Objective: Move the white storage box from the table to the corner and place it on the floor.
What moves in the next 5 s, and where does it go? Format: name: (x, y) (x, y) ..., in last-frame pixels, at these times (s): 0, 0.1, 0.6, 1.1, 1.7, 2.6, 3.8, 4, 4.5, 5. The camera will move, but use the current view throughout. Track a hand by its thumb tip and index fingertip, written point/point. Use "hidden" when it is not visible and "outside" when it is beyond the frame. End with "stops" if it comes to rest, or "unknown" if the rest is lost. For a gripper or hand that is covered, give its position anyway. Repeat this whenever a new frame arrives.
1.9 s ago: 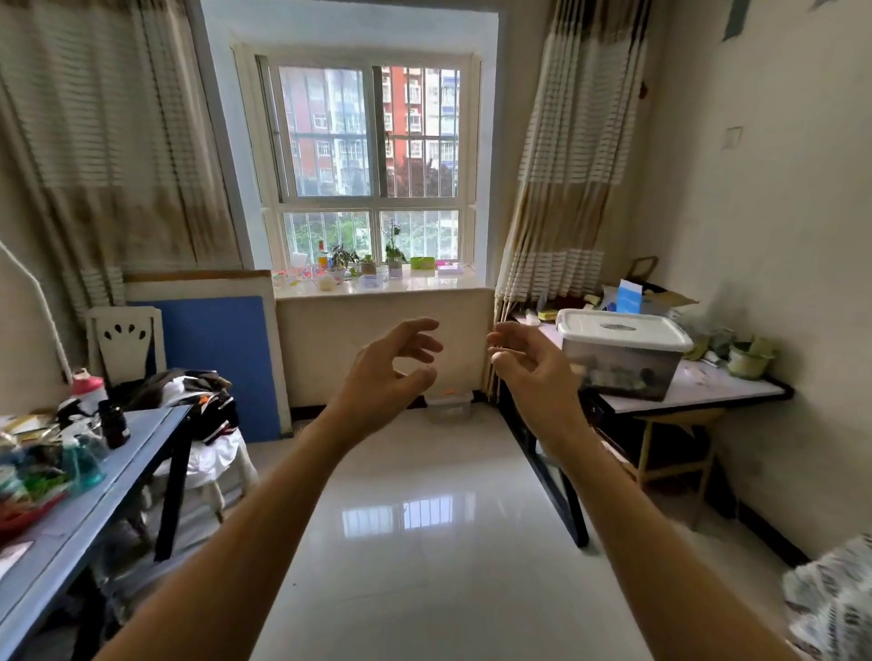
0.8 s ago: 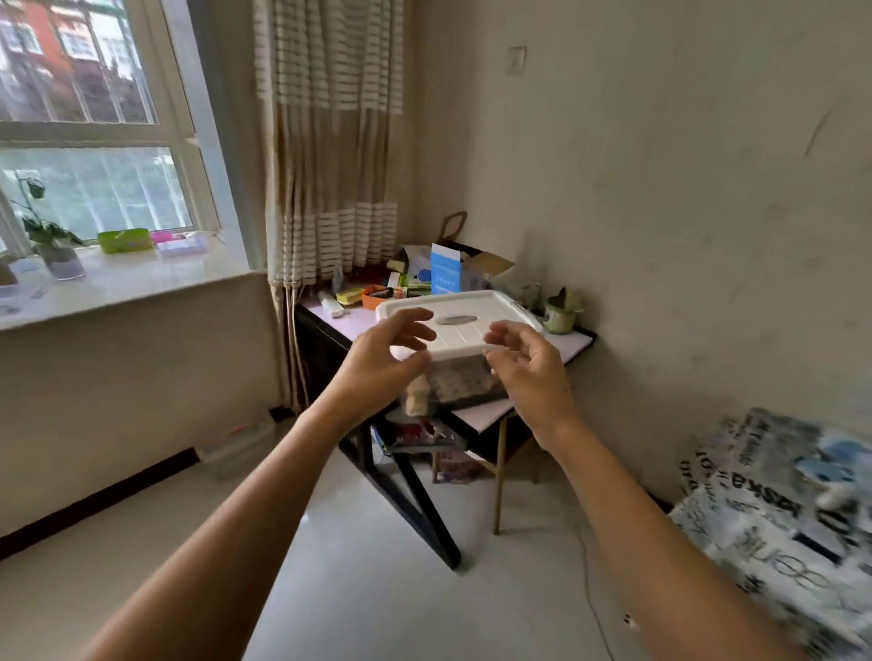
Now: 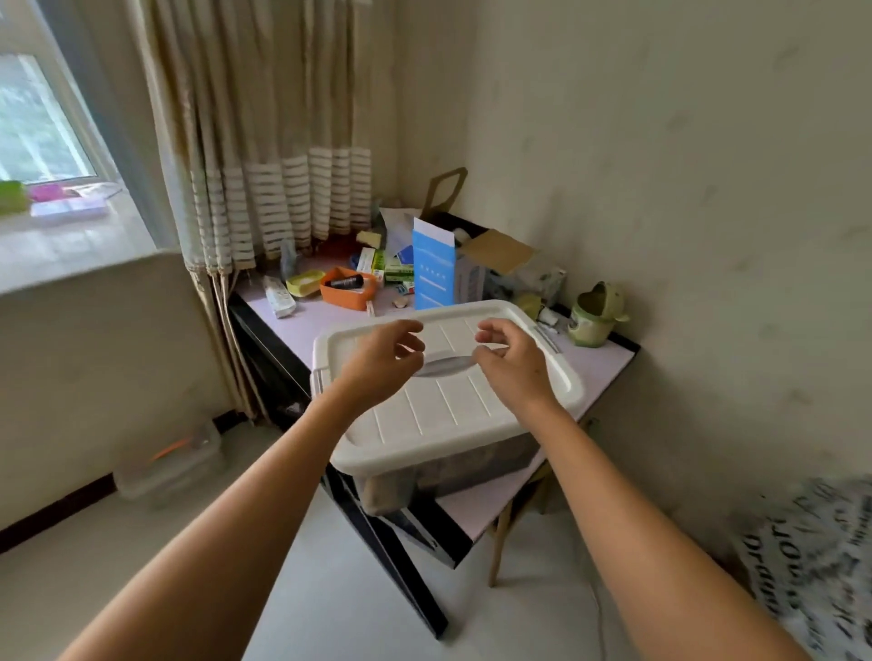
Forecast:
large white-lidded storage box: (444, 395) (444, 395) (441, 390) (392, 388) outside hidden hidden hidden hidden hidden
left hand: (421, 354)/(422, 325) (423, 356)/(424, 329) (430, 372)/(428, 365) (385, 368)/(363, 365) outside unknown
right hand: (476, 347)/(475, 326) (470, 343)/(470, 325) (454, 371)/(449, 361) (395, 362)/(402, 359) outside unknown

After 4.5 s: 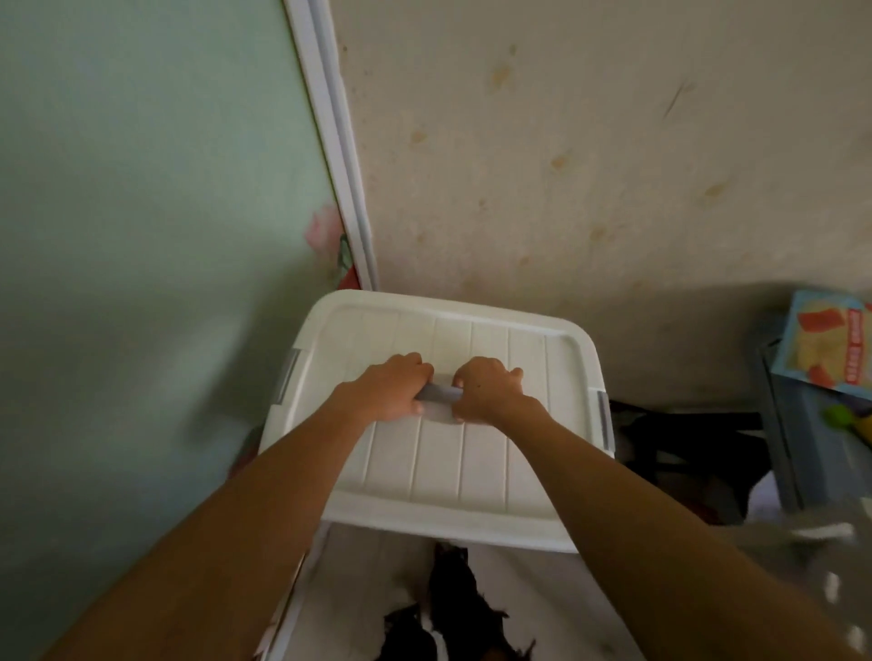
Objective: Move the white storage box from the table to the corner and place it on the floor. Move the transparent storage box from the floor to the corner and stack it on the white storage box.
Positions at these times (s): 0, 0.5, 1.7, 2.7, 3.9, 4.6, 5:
large white-lidded storage box: (437, 414) (431, 388) (430, 388) (547, 409) hidden hidden hidden
left hand: (428, 408)/(424, 386) (417, 399)/(423, 365) (419, 389)/(426, 362) outside unknown
right hand: (453, 406)/(455, 393) (441, 381)/(444, 375) (439, 395)/(441, 361) outside unknown

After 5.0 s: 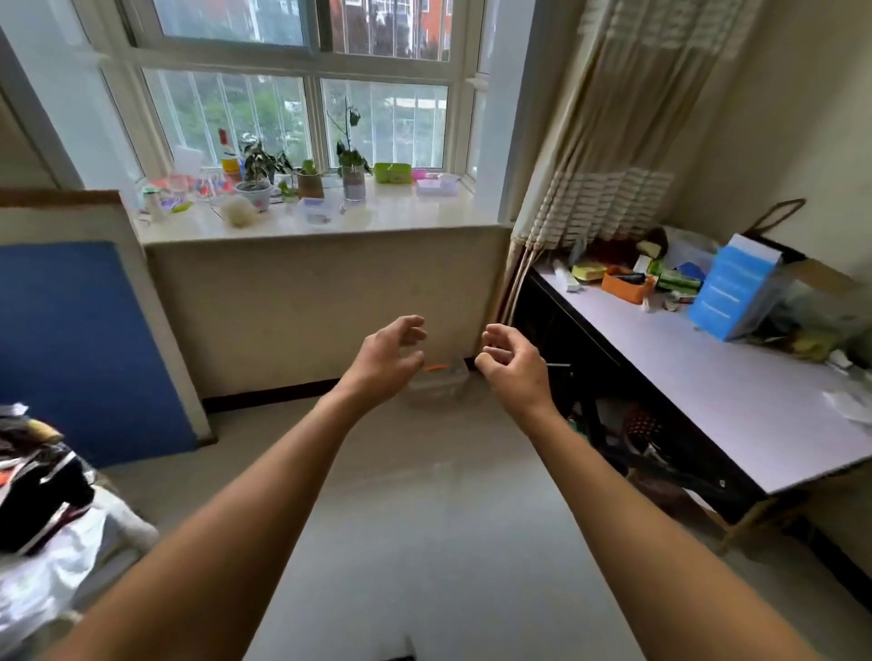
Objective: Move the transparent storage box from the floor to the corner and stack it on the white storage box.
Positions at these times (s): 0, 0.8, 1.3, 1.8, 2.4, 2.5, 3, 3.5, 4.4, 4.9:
transparent box with orange handle: (436, 377) (436, 377) (436, 377) (433, 379) (427, 381) (423, 372) (379, 327) (301, 337) outside hidden
left hand: (419, 354)/(424, 321) (442, 246)/(442, 237) (435, 266)/(435, 263) (426, 354)/(413, 352) (419, 361)/(399, 354) (415, 351)/(394, 344) (380, 298)/(350, 294) (321, 305)/(278, 310) outside unknown
right hand: (478, 355)/(484, 328) (473, 246)/(475, 239) (463, 265)/(464, 261) (447, 356)/(453, 351) (444, 357)/(454, 345) (441, 346)/(451, 333) (407, 294)/(410, 280) (338, 282)/(326, 267) outside unknown

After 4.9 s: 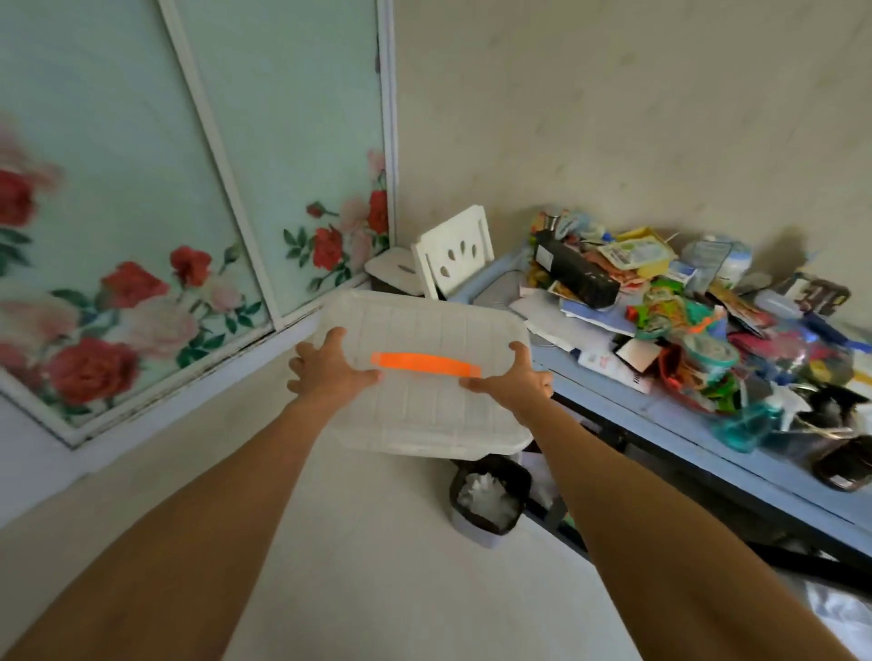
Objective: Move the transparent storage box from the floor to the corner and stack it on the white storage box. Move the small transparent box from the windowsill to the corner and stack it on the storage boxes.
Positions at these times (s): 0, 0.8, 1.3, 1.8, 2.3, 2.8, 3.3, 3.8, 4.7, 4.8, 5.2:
transparent box with orange handle: (424, 372) (302, 220) (312, 174) (336, 153) (382, 172) (396, 223) (401, 231) (402, 228) (388, 143) hidden hidden
left hand: (381, 373)/(341, 332) (276, 219)/(256, 201) (293, 173)/(281, 160) (327, 160)/(322, 152) (372, 180)/(368, 174) (386, 229)/(384, 223) (392, 237)/(392, 227) (393, 234)/(394, 225) (447, 142)/(459, 136) (452, 137)/(466, 130) (433, 130)/(451, 121)
right hand: (458, 377)/(508, 344) (322, 219)/(364, 211) (329, 176)/(361, 173) (356, 163)/(381, 164) (395, 185)/(414, 188) (405, 232)/(421, 235) (410, 244)/(425, 244) (412, 241)/(426, 243) (453, 144)/(466, 143) (458, 136)/(471, 135) (428, 138)/(439, 135)

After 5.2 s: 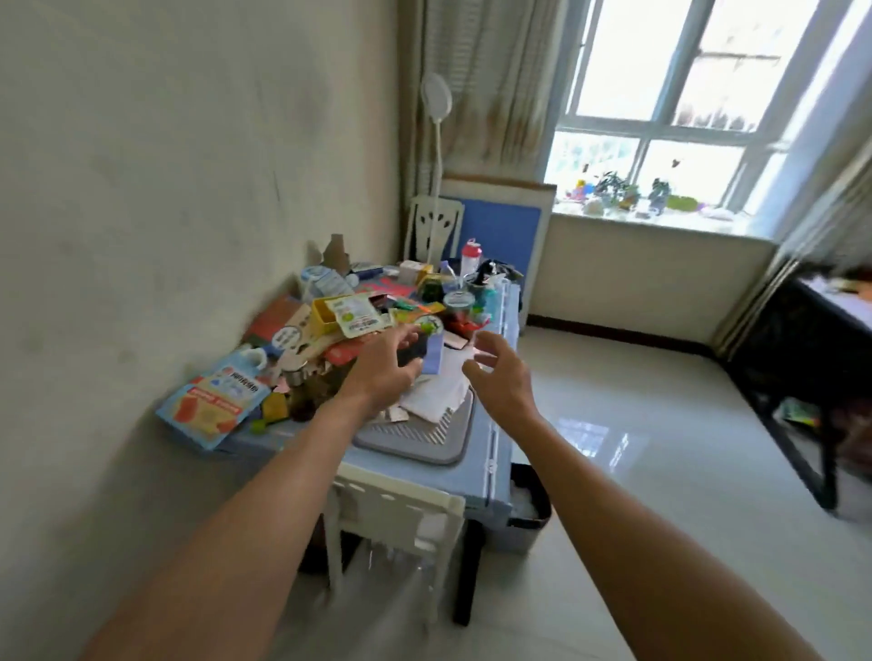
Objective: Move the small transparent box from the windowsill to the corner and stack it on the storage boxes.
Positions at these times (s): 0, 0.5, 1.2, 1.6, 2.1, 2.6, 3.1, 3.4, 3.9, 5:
small clear box with black latch: hidden (647, 213) (647, 213) (647, 213) (647, 213) (647, 213) (647, 213) (647, 213) (647, 211) (608, 202)
left hand: (422, 361)/(418, 326) (730, 347)/(728, 313) (761, 265)/(763, 246) (759, 233)/(757, 220) (738, 206)/(735, 196) (711, 186)/(709, 179) (684, 183)/(681, 178) (664, 189)/(661, 186) (638, 205)/(632, 205) (607, 195)/(606, 199)
right hand: (465, 362)/(472, 338) (783, 348)/(790, 326) (798, 265)/(805, 254) (792, 236)/(796, 228) (763, 209)/(764, 203) (733, 187)/(733, 183) (704, 185)/(703, 182) (685, 190)/(683, 189) (659, 208)/(663, 210) (616, 195)/(612, 194)

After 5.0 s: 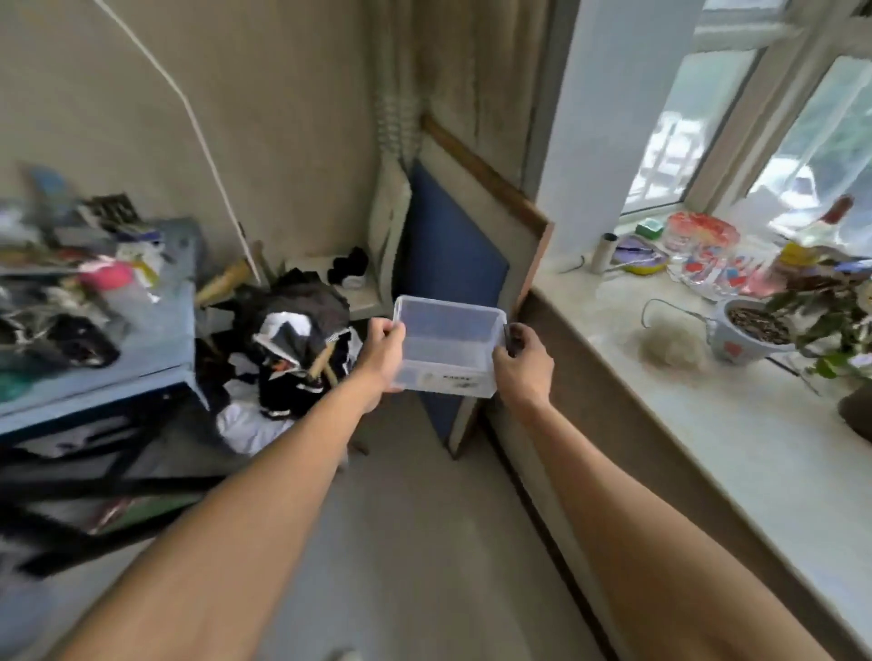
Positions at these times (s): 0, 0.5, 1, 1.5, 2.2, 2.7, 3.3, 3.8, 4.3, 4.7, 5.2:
small clear box with black latch: (447, 346) outside outside outside outside outside outside outside outside outside outside
left hand: (400, 323)/(399, 333) outside outside outside unknown
right hand: (499, 342)/(502, 330) (6, 372)/(16, 354) outside outside outside outside outside outside outside outside outside

